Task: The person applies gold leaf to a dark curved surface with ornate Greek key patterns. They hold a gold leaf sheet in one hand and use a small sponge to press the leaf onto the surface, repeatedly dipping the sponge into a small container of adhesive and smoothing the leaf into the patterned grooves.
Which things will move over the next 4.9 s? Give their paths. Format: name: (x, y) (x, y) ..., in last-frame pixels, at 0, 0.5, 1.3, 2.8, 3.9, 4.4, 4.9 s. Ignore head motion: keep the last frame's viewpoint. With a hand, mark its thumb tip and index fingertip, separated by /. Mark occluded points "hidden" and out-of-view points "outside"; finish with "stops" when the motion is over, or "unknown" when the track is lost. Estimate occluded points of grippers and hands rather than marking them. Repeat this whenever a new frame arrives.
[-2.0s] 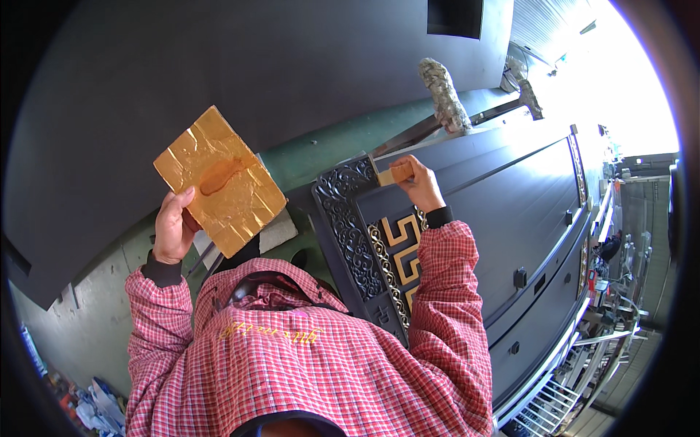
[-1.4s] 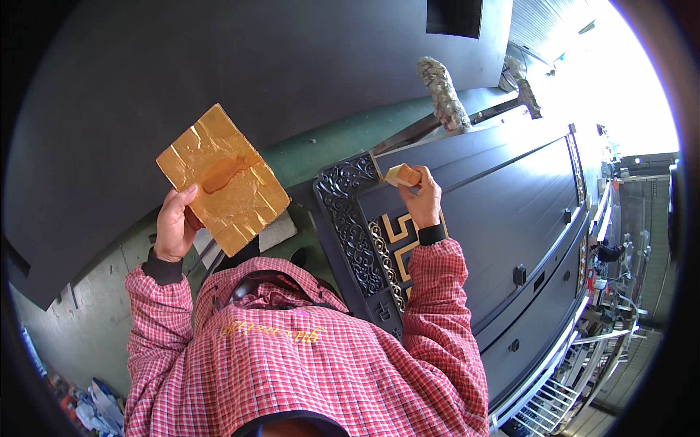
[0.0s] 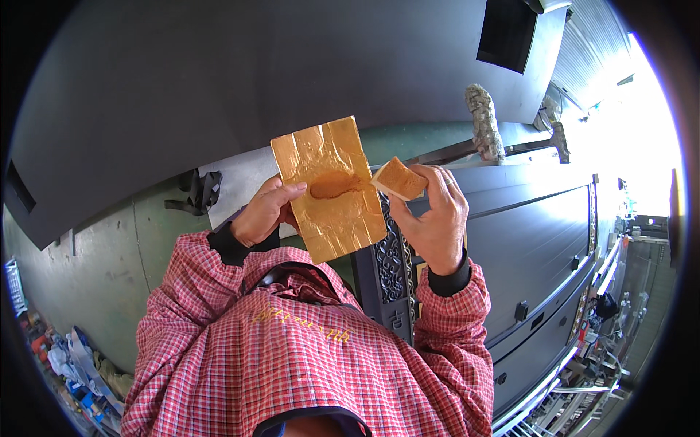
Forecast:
gold-coated cardboard sheet: (328, 189) (310, 180) (303, 175) stops
small gold-stained sponge: (399, 180) (431, 204) (427, 204) (417, 206) (415, 207) (410, 209) (409, 209)
left hand: (300, 184)/(315, 178) (278, 175)/(295, 168) (268, 172)/(283, 164) stops
right hand: (399, 194)/(410, 173) (426, 212)/(441, 203) (423, 211)/(435, 203) (413, 214)/(425, 204) (416, 217)/(422, 201) (413, 215)/(416, 198) (410, 216)/(414, 198)

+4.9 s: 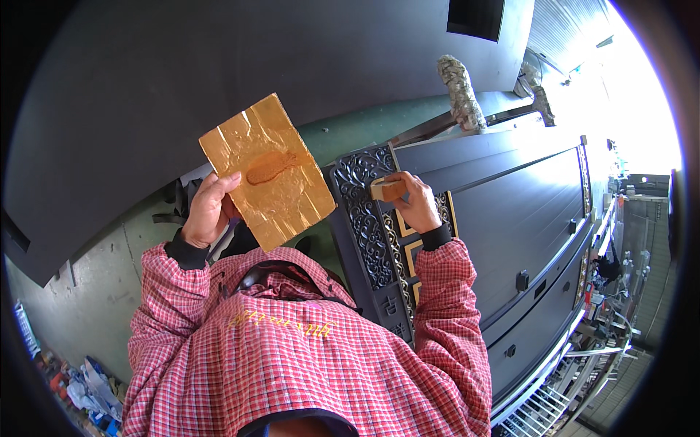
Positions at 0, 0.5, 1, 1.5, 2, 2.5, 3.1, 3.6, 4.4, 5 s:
gold-coated cardboard sheet: (267, 172) (269, 175) (277, 182) (285, 194) (306, 223) (313, 245) (280, 252) (263, 252) (255, 256) (262, 262)
small gold-stained sponge: (388, 190) (393, 204) (396, 220) (402, 239) (416, 255) (376, 261) (380, 258) (397, 177) (389, 178) (397, 205)
left hand: (231, 172)/(245, 162) (234, 176)/(247, 165) (240, 181)/(253, 171) (248, 193)/(259, 181) (271, 220)/(288, 208) (282, 238)/(303, 227) (247, 243)/(269, 237) (227, 257)/(241, 241) (218, 264)/(232, 249) (224, 269)/(239, 252)
right hand: (391, 197)/(391, 178) (399, 210)/(393, 191) (401, 227)/(397, 209) (404, 245)/(403, 229) (419, 261)/(419, 245) (383, 271)/(386, 249) (386, 266)/(389, 244) (397, 183)/(401, 167) (390, 184)/(391, 168) (395, 212)/(398, 196)

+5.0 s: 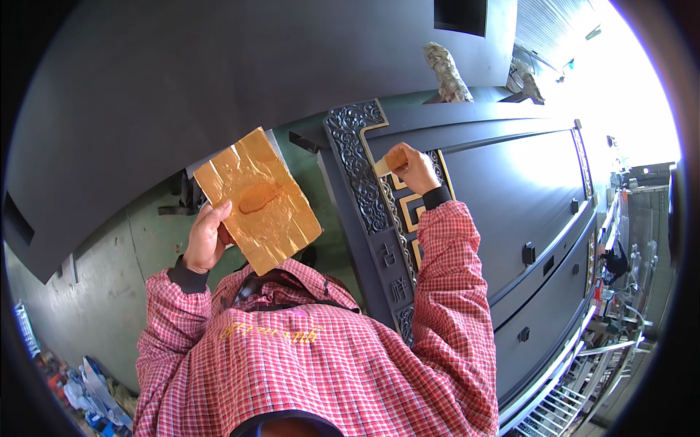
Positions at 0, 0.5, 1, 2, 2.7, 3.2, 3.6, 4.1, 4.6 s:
gold-coated cardboard sheet: (258, 200) (268, 205) (280, 209) (305, 224) (320, 232) (319, 238) (304, 223) (270, 200) (265, 195)
small gold-stained sponge: (390, 163) (398, 187) (407, 215) (422, 267) (442, 280) (374, 240) (376, 208) (388, 134) (378, 131)
left hand: (221, 201)/(237, 192) (232, 204)/(246, 194) (242, 207)/(258, 198) (269, 215)/(283, 209) (288, 222)/(305, 215) (288, 227)/(306, 219) (272, 213)/(291, 206) (238, 199)/(256, 190) (232, 197)/(247, 187)
right hand: (389, 171)/(391, 154) (398, 195)/(398, 178) (408, 222)/(409, 207) (420, 269)/(423, 258) (439, 289)/(448, 273) (382, 249)/(384, 225) (386, 214)/(382, 191) (388, 140)/(391, 124) (381, 138)/(381, 122)

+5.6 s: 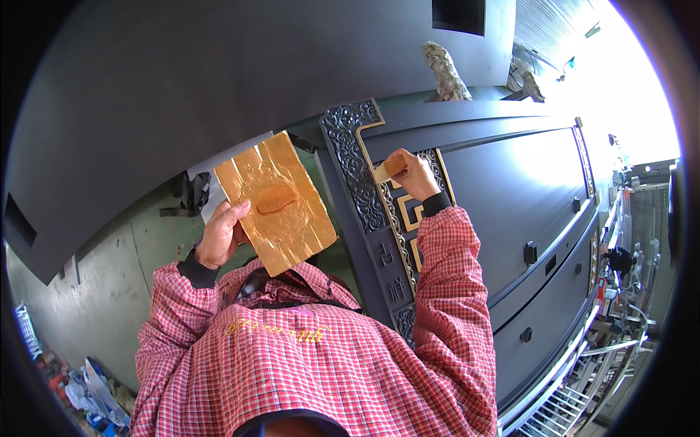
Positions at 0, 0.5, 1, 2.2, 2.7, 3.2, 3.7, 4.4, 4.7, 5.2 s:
gold-coated cardboard sheet: (276, 203) (286, 212) (294, 220) (300, 247) (290, 232) (286, 238) (301, 237) (318, 242) (321, 244) (327, 248)
small gold-stained sponge: (389, 168) (400, 194) (408, 222) (351, 256) (430, 231) (406, 205) (407, 221) (416, 258) (420, 273) (430, 298)
left hand: (242, 202)/(258, 191) (251, 211)/(266, 200) (261, 217)/(275, 206) (272, 230)/(293, 229) (256, 218)/(276, 214) (250, 236)/(261, 225) (266, 236)/(276, 225) (284, 239)/(293, 227) unknown
right hand: (388, 177)/(389, 160) (397, 200)/(400, 184) (405, 228)/(408, 211) (354, 267)/(354, 246) (426, 236)/(434, 220) (404, 212)/(408, 196) (405, 228)/(408, 212) (414, 262)/(416, 249) (419, 278)/(421, 266) (427, 300)/(431, 289)

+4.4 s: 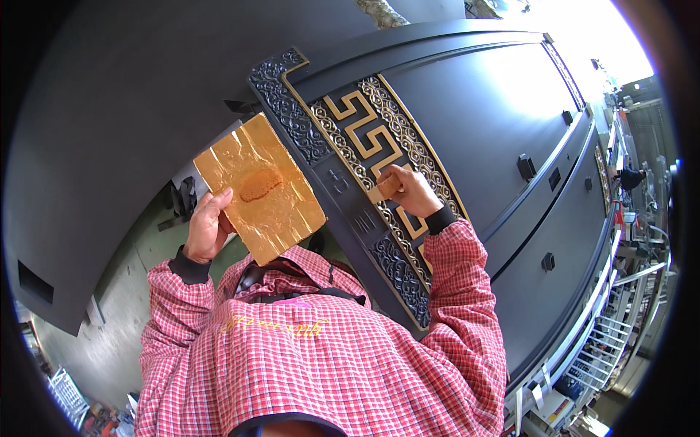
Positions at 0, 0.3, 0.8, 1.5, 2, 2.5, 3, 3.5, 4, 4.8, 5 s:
gold-coated cardboard sheet: (260, 188) (264, 189) (270, 191) (281, 194) (289, 196) (296, 194) (297, 180) (298, 168) (322, 163) (357, 161) (359, 159)
small gold-stained sponge: (385, 189) (395, 206) (416, 232) (414, 237) (427, 257) (450, 243) (358, 189) (333, 176) (452, 339) (412, 360) (412, 356)
right hand: (385, 195)/(382, 179) (396, 212)/(393, 197) (414, 236)/(414, 221) (414, 240)/(413, 227) (426, 261)/(423, 248) (445, 254)/(455, 234) (361, 204)/(367, 176) (345, 191)/(351, 165) (444, 339)/(460, 344) (407, 357)/(415, 368) (405, 352)/(414, 363)

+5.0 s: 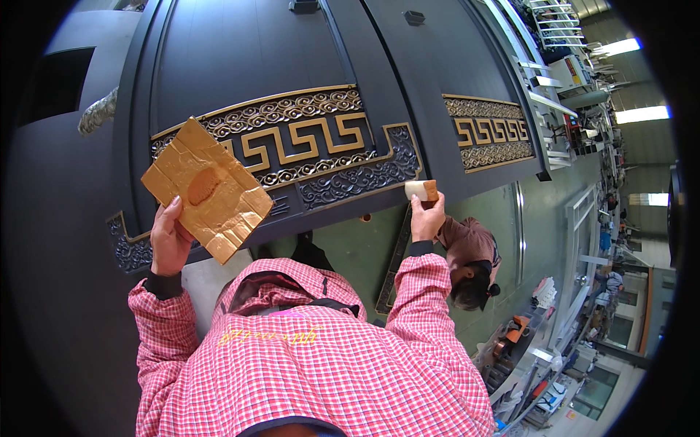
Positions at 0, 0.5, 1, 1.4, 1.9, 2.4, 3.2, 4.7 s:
gold-coated cardboard sheet: (207, 190) (212, 183) (211, 185) (211, 187) (209, 188) (207, 190) (205, 196) (222, 232)
small gold-stained sponge: (421, 190) (419, 191) (409, 197) (419, 197) (415, 197) (406, 201) (357, 210) (243, 233)
left hand: (172, 196)/(186, 183) (177, 191)/(190, 178) (177, 194)/(189, 180) (175, 194)/(188, 182) (175, 193)/(186, 181) (173, 196)/(186, 184) (171, 202)/(184, 188) (192, 236)/(208, 220)
right hand: (414, 195)/(429, 191) (410, 195)/(426, 191) (400, 203)/(416, 196) (411, 201)/(426, 197) (405, 203)/(421, 199) (394, 207)/(411, 202) (351, 219)/(367, 209) (256, 239)/(241, 222)

